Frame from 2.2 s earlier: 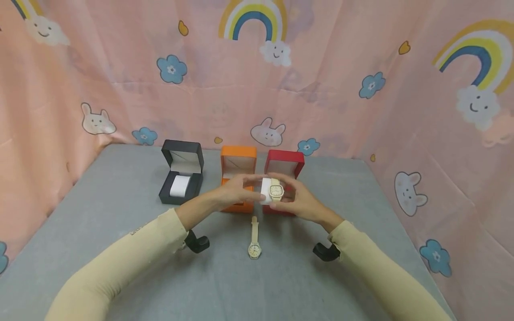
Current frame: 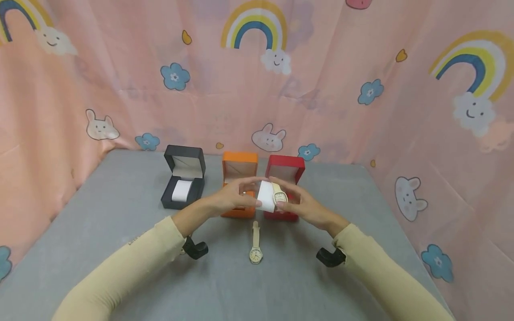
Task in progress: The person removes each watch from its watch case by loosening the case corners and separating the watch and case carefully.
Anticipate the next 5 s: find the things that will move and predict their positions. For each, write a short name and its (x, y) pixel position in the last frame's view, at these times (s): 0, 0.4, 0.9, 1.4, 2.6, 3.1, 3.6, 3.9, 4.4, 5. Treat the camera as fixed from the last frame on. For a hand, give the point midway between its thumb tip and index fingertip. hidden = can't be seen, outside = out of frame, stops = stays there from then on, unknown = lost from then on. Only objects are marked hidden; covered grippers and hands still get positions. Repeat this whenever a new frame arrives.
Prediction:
cream square-faced watch: (279, 196) (279, 199) (281, 196) (284, 196) (301, 204) (308, 207) (313, 206) (318, 209) (321, 217) (322, 226)
white watch cushion: (267, 196) (266, 197) (267, 195) (268, 194) (274, 195) (278, 200) (280, 203) (281, 206) (283, 209) (283, 212)
left hand: (271, 191) (272, 192) (272, 190) (272, 188) (279, 191) (281, 194) (283, 198) (284, 202) (287, 205) (287, 209)
right hand: (279, 191) (280, 193) (284, 190) (289, 190) (302, 195) (310, 200) (315, 200) (320, 201) (322, 208) (324, 217)

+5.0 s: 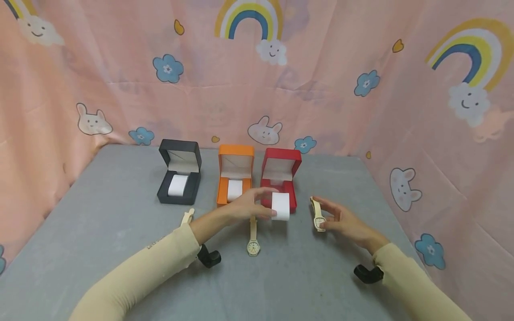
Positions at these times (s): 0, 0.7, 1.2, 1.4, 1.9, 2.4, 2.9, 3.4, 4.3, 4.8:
cream square-faced watch: (319, 218) (319, 227) (319, 234) (318, 237) (316, 240) stops
right hand: (321, 210) (320, 219) (321, 226) (320, 227) (318, 232) (318, 232) (319, 233) (318, 229) (320, 219) (319, 213)

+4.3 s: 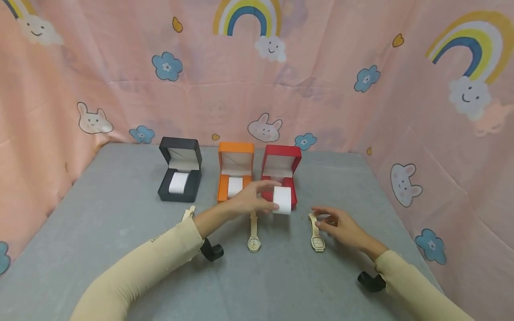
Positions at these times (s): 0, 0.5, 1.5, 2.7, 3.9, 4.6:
white watch cushion: (282, 200) (281, 197) (278, 187) stops
left hand: (287, 195) (287, 193) (284, 184) stops
right hand: (320, 215) (319, 209) (314, 200) (310, 195) stops

